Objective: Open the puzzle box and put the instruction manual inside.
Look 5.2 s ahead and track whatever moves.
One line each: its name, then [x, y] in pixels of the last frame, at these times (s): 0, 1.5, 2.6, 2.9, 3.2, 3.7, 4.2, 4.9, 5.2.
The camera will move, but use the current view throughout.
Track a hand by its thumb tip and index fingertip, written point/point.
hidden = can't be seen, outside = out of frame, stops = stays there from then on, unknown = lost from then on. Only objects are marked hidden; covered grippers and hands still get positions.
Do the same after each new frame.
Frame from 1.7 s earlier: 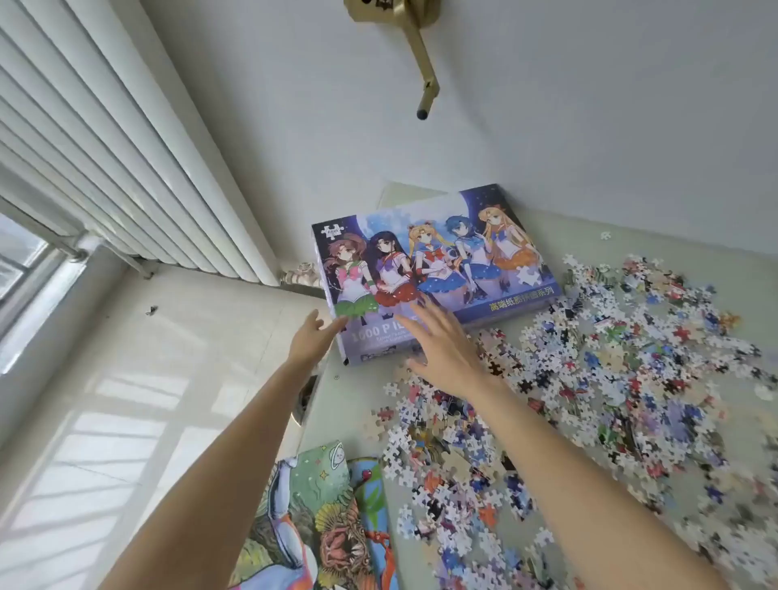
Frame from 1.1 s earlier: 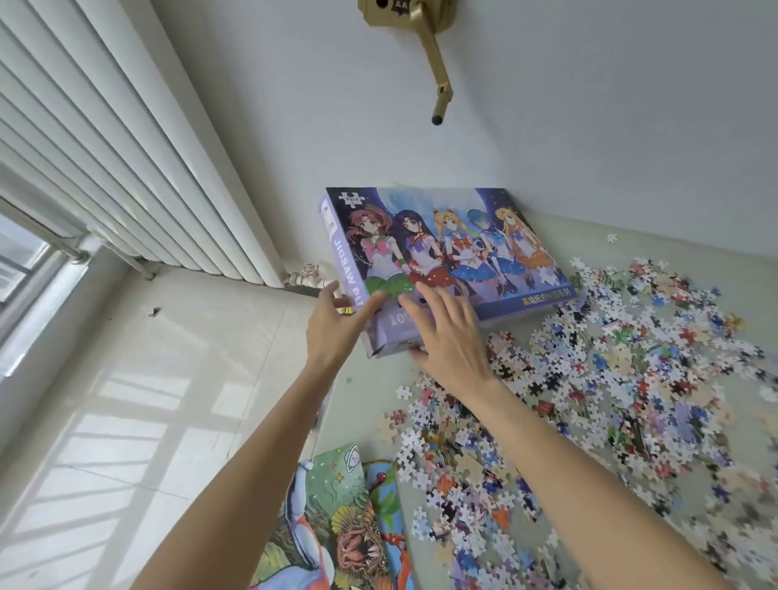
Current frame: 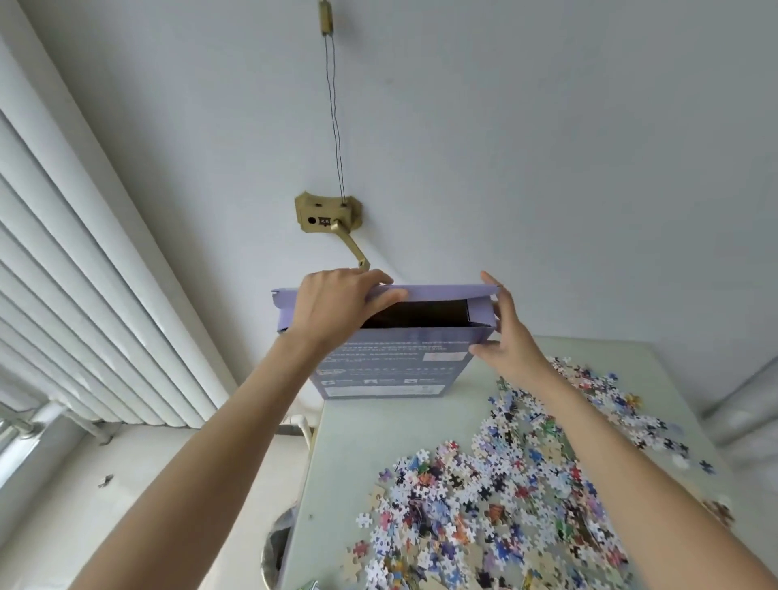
purple puzzle box: [387, 341] [387, 307] [387, 326] [385, 317] [384, 312] [382, 311] [391, 318] stops
colorful illustrated instruction sheet: [310, 585] [310, 585] [310, 585] [310, 585] [310, 585] [310, 585] [310, 585] outside outside
left hand: [406, 291]/[386, 281] [285, 254]/[299, 233] [314, 255]/[313, 254] [312, 244]/[310, 230] [316, 244]/[313, 232] [324, 273]/[324, 256] [290, 448]/[292, 433] outside outside
right hand: [465, 341]/[480, 275] [471, 236]/[452, 223] [394, 264]/[400, 243] [395, 252]/[401, 225] [406, 243]/[404, 221] [413, 276]/[407, 252] [411, 447]/[398, 428] outside outside

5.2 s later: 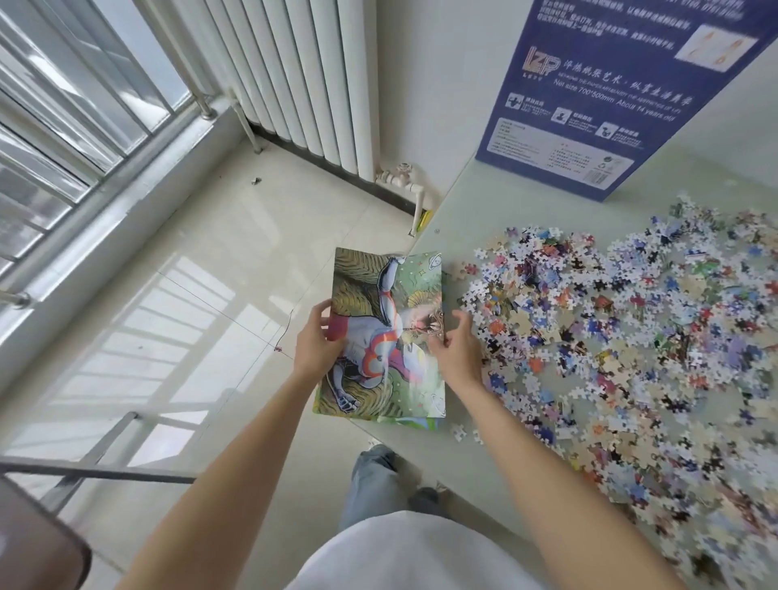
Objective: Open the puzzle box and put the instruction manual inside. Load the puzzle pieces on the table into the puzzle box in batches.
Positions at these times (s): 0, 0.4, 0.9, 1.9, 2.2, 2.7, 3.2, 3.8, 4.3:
colorful illustrated instruction sheet: [384, 335] [434, 262] [658, 61] outside outside outside hidden hidden hidden
left hand: [342, 336]/[334, 303] [372, 248]/[377, 250] [571, 0]/outside outside outside outside outside [514, 366]/[519, 344] [509, 441]/[514, 399]
right hand: [432, 336]/[452, 314] [486, 273]/[526, 241] [757, 42]/outside outside outside outside outside [563, 439]/[561, 401] [527, 451]/[527, 414]

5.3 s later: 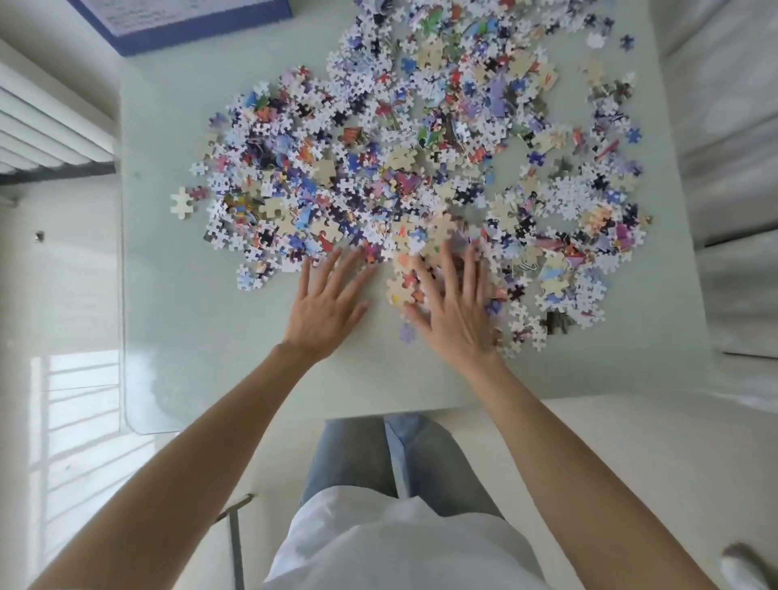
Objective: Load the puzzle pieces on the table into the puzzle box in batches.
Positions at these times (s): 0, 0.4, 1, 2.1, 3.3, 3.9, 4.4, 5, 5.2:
pile of loose puzzle pieces: [425, 170] [415, 162] [416, 161] [473, 139] stops
handful of puzzle pieces: hidden hidden hidden hidden [292, 185] [244, 175] outside outside hidden
handful of puzzle pieces: hidden hidden hidden hidden [326, 166] [336, 155] outside outside outside
left hand: [367, 300]/[369, 262] [367, 302]/[366, 281] [368, 283]/[364, 282] [312, 228]/[279, 188] [292, 189]/[282, 172] [250, 180]/[243, 160] outside outside outside
right hand: [404, 299]/[422, 252] [396, 224]/[397, 212] [448, 280]/[476, 257] [342, 205]/[363, 155] [322, 179]/[311, 143] [330, 158]/[342, 133] outside outside outside

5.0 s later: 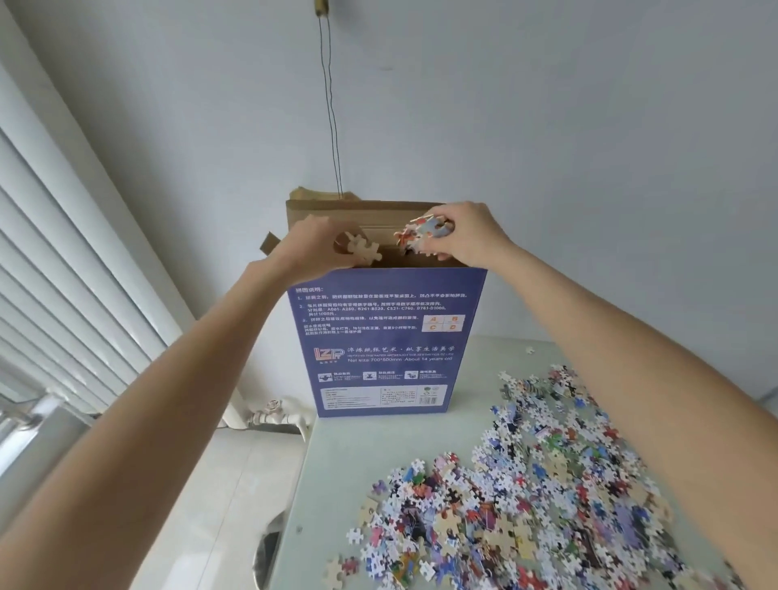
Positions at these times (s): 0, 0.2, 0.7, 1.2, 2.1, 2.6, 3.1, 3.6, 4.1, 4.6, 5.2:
handful of puzzle pieces: [424, 231] [404, 239] [385, 261] hidden hidden hidden hidden hidden hidden hidden hidden
handful of puzzle pieces: hidden hidden hidden hidden hidden hidden [464, 565] [469, 567] [446, 559] [436, 542] [406, 225]
handful of puzzle pieces: hidden hidden hidden hidden hidden hidden [487, 565] [495, 573] [506, 559] [516, 545] [531, 290]
left hand: [359, 261]/[359, 248] [353, 251]/[353, 251] [351, 265]/[358, 262] [357, 284]/[365, 279] [428, 481]/[417, 442] outside/[452, 535] outside/[457, 538] [475, 585]/[470, 542] [455, 567]/[456, 544] [451, 547]/[447, 524] [415, 237]/[420, 213]
right hand: [414, 246]/[419, 230] [392, 249]/[400, 231] [393, 250]/[391, 240] [432, 286]/[421, 289] [437, 539]/[444, 489] [494, 589]/[499, 530] outside/[474, 529] outside/[486, 536] [498, 568]/[495, 544] [508, 549]/[504, 525] [513, 296]/[521, 281]

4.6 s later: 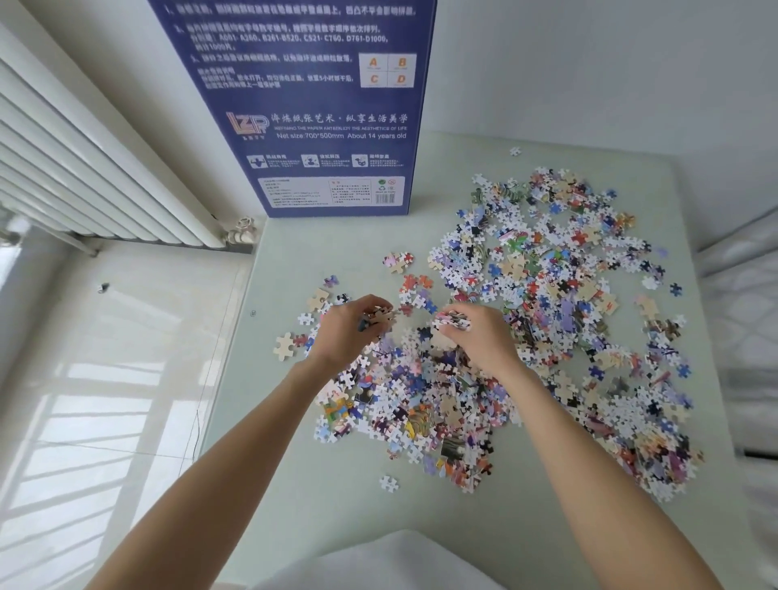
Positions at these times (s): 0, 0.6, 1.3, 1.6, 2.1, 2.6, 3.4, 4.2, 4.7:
handful of puzzle pieces: [374, 319] outside hidden hidden hidden hidden hidden hidden hidden
handful of puzzle pieces: [452, 322] outside outside outside hidden hidden hidden hidden hidden
left hand: [388, 322]/[387, 305] outside outside outside outside [316, 313]/[306, 272] [364, 381]/[349, 334] [370, 366]/[367, 340] [371, 361]/[369, 337]
right hand: [443, 325]/[444, 307] outside outside outside outside [415, 301]/[408, 272] [383, 387]/[391, 324] [370, 377]/[385, 333] [382, 357]/[388, 337]

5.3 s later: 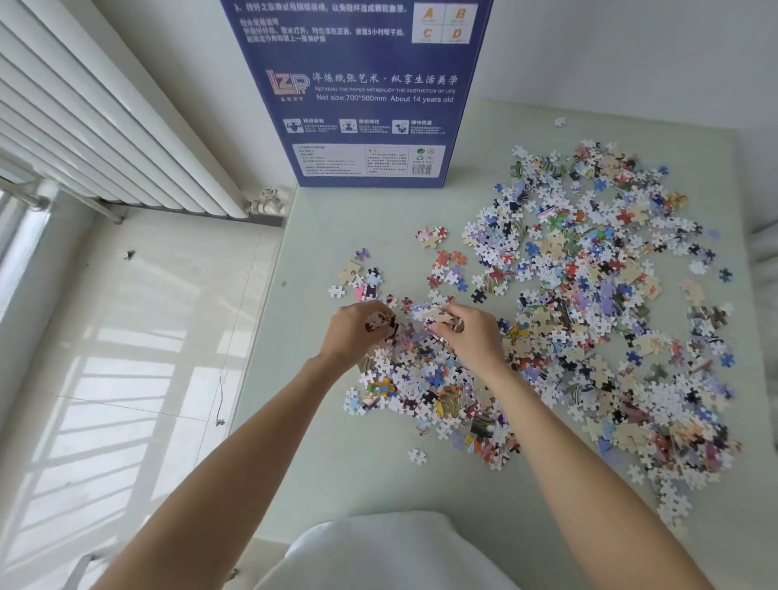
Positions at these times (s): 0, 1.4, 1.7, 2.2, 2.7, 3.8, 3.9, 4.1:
handful of puzzle pieces: [438, 317] outside outside hidden hidden hidden hidden hidden
left hand: [390, 328]/[390, 315] outside outside outside outside [383, 284]/[368, 249] [398, 307]/[388, 270] [411, 366]/[405, 313]
right hand: [433, 322]/[441, 305] outside outside outside outside [409, 320]/[412, 290] [411, 341]/[415, 304] [424, 412]/[436, 322]

